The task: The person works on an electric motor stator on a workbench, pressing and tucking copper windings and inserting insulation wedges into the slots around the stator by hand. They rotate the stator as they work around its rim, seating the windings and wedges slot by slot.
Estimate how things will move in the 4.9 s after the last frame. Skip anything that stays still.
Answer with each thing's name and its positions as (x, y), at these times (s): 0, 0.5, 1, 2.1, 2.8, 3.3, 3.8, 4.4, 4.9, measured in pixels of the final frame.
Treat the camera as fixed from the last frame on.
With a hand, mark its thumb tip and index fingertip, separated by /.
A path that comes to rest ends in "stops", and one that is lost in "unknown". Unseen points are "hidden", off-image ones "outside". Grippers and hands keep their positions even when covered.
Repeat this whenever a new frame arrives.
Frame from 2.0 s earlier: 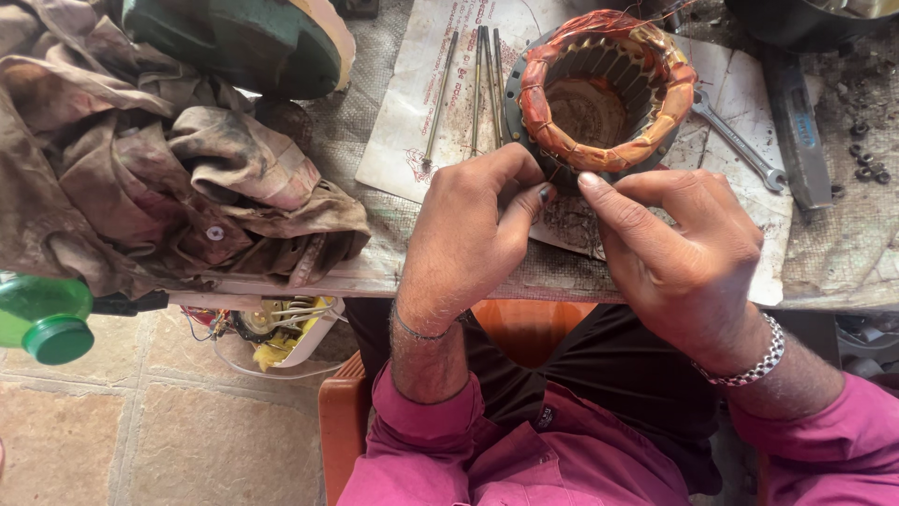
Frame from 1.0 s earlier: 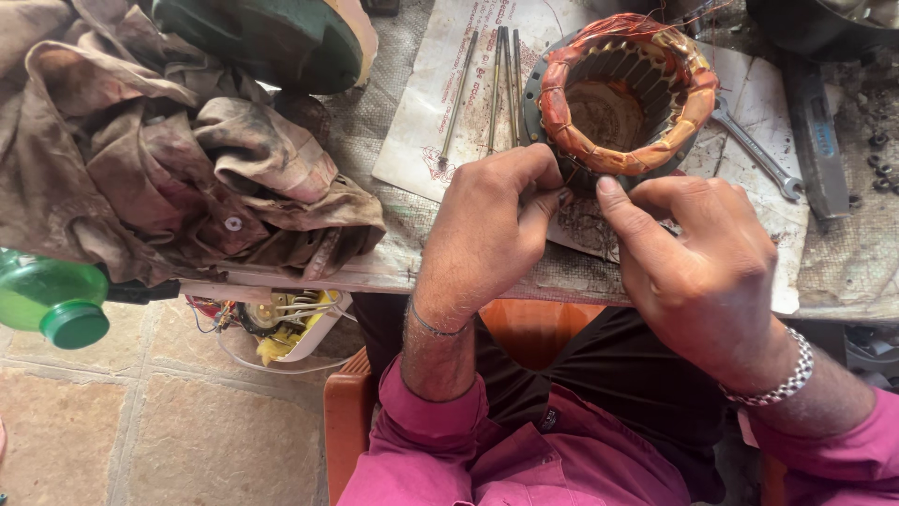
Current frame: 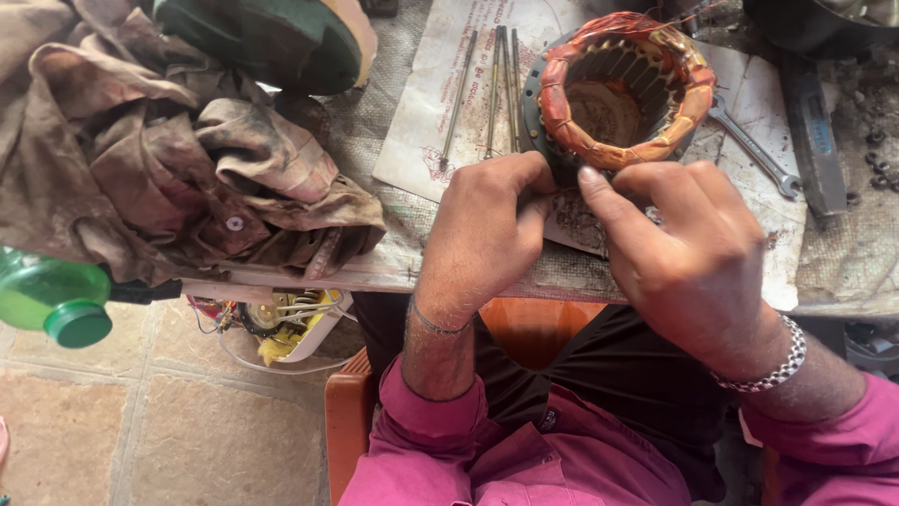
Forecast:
copper-wound motor stator: (618, 100) (618, 100) (618, 100) (621, 108) (634, 110) stops
thin dark scraper blade: hidden hidden hidden (636, 190) (651, 194) (653, 195) (659, 196) stops
curled scrap of copper wire: hidden (524, 185) (473, 156) stops
left hand: (543, 197)/(553, 184) (531, 180)/(522, 169) (480, 144)/(475, 118) (601, 194)/(603, 142) (619, 207)/(611, 166) (608, 199)/(612, 167) stops
right hand: (619, 209)/(585, 171) (642, 224)/(621, 207) (620, 226)/(617, 205) (653, 207)/(667, 189) (696, 198)/(693, 195) (688, 204)/(688, 191) (691, 203)/(693, 198) (691, 205)/(694, 200) (689, 212)/(693, 206)

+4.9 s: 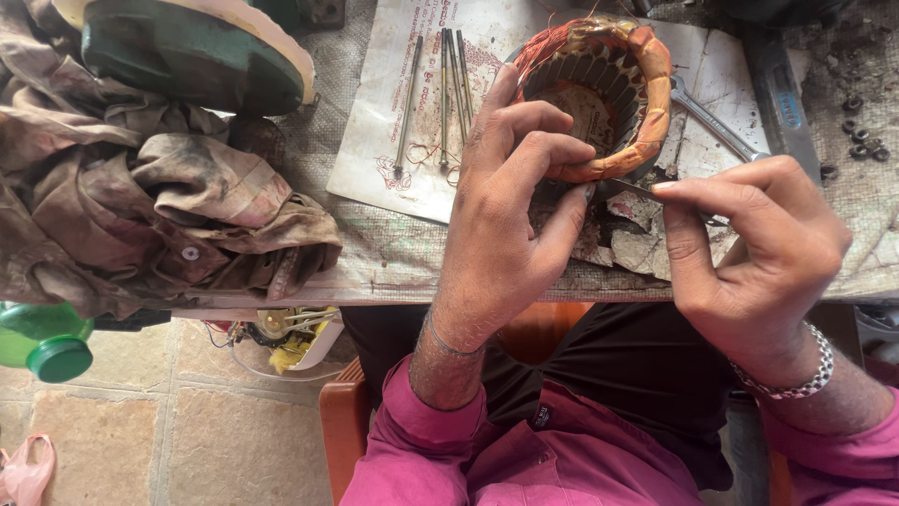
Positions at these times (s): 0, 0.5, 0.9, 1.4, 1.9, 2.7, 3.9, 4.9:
thin dark scraper blade: (639, 190) (630, 191) (623, 191) (614, 198) (642, 177) (618, 180) stops
left hand: (578, 194)/(580, 166) (577, 194)/(579, 164) (577, 195)/(578, 166) (575, 195)/(579, 158) (594, 188)/(592, 153) (582, 177)/(584, 145) (596, 191)/(582, 172) (569, 189)/(575, 165)
right hand: (670, 198)/(672, 192) (659, 205)/(657, 188) (648, 207)/(637, 188) (643, 219)/(627, 200) (655, 195)/(661, 178) (636, 201)/(638, 178) stops

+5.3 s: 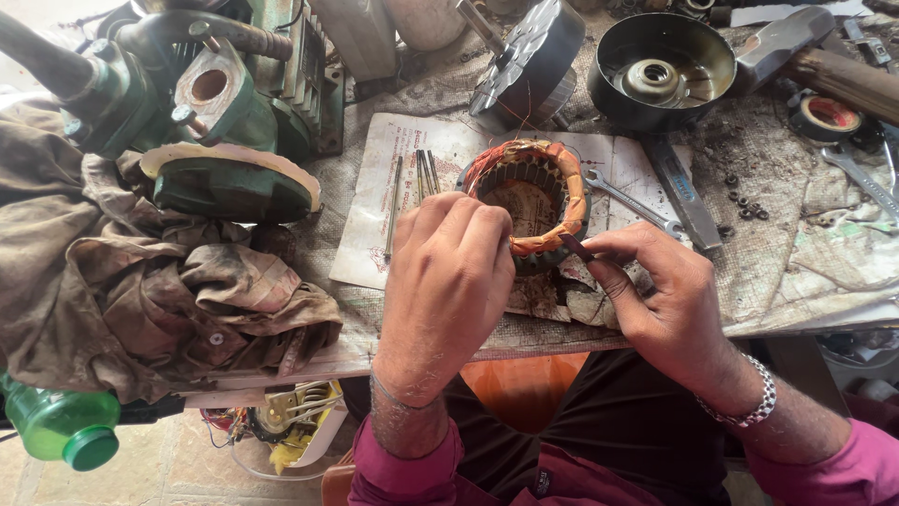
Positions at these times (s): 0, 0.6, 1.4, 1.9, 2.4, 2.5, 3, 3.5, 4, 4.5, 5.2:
left hand: (507, 241)/(505, 226) (495, 258)/(491, 239) (503, 288)/(501, 285) (508, 294)/(506, 289) (507, 300)/(503, 295) stops
right hand: (595, 265)/(589, 248) (602, 261)/(601, 244) (597, 266)/(590, 250) (594, 273)/(565, 256) (582, 275)/(553, 255) (585, 285)/(554, 258) (584, 282)/(554, 259) stops

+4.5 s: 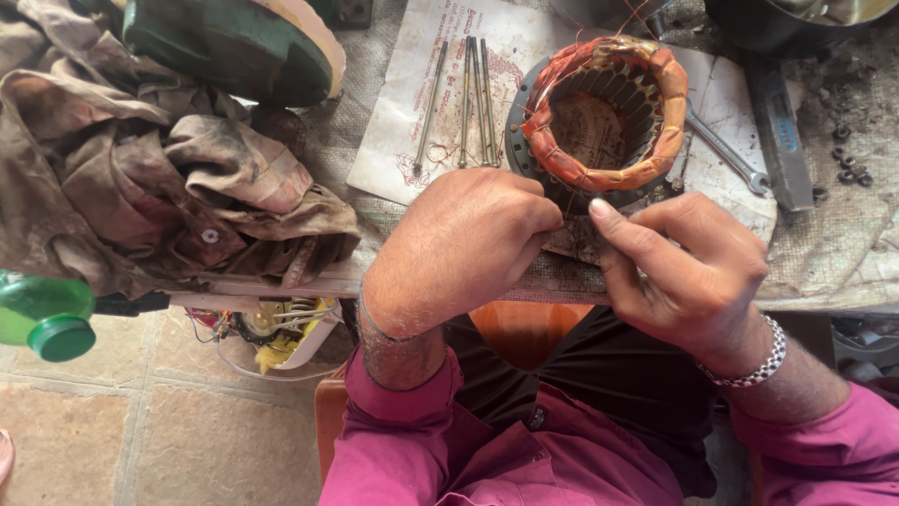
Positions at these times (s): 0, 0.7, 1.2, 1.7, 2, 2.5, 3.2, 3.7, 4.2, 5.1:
left hand: (537, 239)/(534, 237) (536, 236)/(532, 237) (537, 238)/(534, 236) (537, 239)/(533, 237) (537, 238)/(533, 236) (538, 236)/(531, 236) (537, 237)/(533, 238) (536, 237)/(530, 238) (532, 240)/(529, 238) (499, 249)/(505, 236)
right hand: (616, 231)/(592, 204) (620, 226)/(592, 201) (614, 235)/(594, 207) (618, 235)/(596, 206) (617, 235)/(593, 205) (617, 234)/(590, 204) (619, 230)/(590, 201) (616, 236)/(590, 207) (608, 236)/(585, 205) (586, 238)/(570, 206)

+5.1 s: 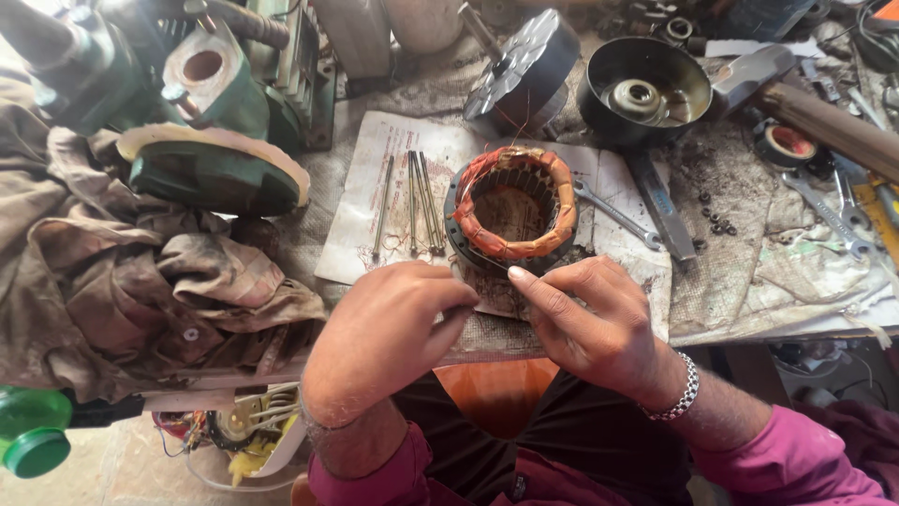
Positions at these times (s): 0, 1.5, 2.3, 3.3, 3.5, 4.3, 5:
copper-wound motor stator: (513, 208) (522, 208) (542, 201) (537, 191) (533, 189) (545, 202) (548, 211)
thin dark scraper blade: hidden (587, 243) (587, 268) (690, 228) (671, 244) (608, 295) (662, 240)
stained white paper booklet: (489, 225) (489, 225) (489, 225) (489, 225) (489, 225) (513, 235) (525, 244)
left hand: (463, 318)/(467, 305) (492, 249)/(497, 230) (547, 268)/(539, 249) (540, 234)/(531, 208) (532, 235)/(524, 208) (545, 247)/(539, 218) (534, 265)/(544, 248)
right hand: (538, 298)/(516, 272) (608, 255)/(616, 237) (601, 271)/(609, 263) (686, 230)/(678, 214) (623, 322)/(628, 269) (635, 359)/(641, 337) (653, 306)/(665, 277)

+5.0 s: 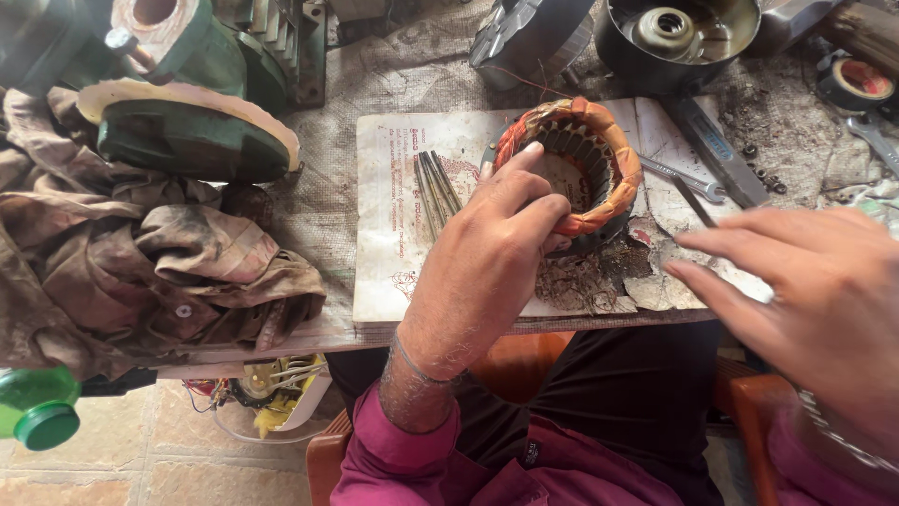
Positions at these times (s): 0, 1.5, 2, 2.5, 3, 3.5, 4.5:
thin dark scraper blade: (694, 202) (627, 207) (613, 241) (606, 244) (611, 244) (594, 236) (602, 232)
left hand: (549, 232)/(560, 214) (567, 243)/(564, 214) (569, 250)/(556, 226) (576, 242)/(555, 220) (570, 243)/(558, 221) (561, 244)/(562, 211) (581, 241)/(578, 205)
right hand: (679, 276)/(695, 243) (624, 235)/(633, 223) (625, 244)/(632, 236) (624, 254)/(619, 236) (619, 246)/(624, 237) (606, 247)/(614, 230) (617, 249)/(615, 235)

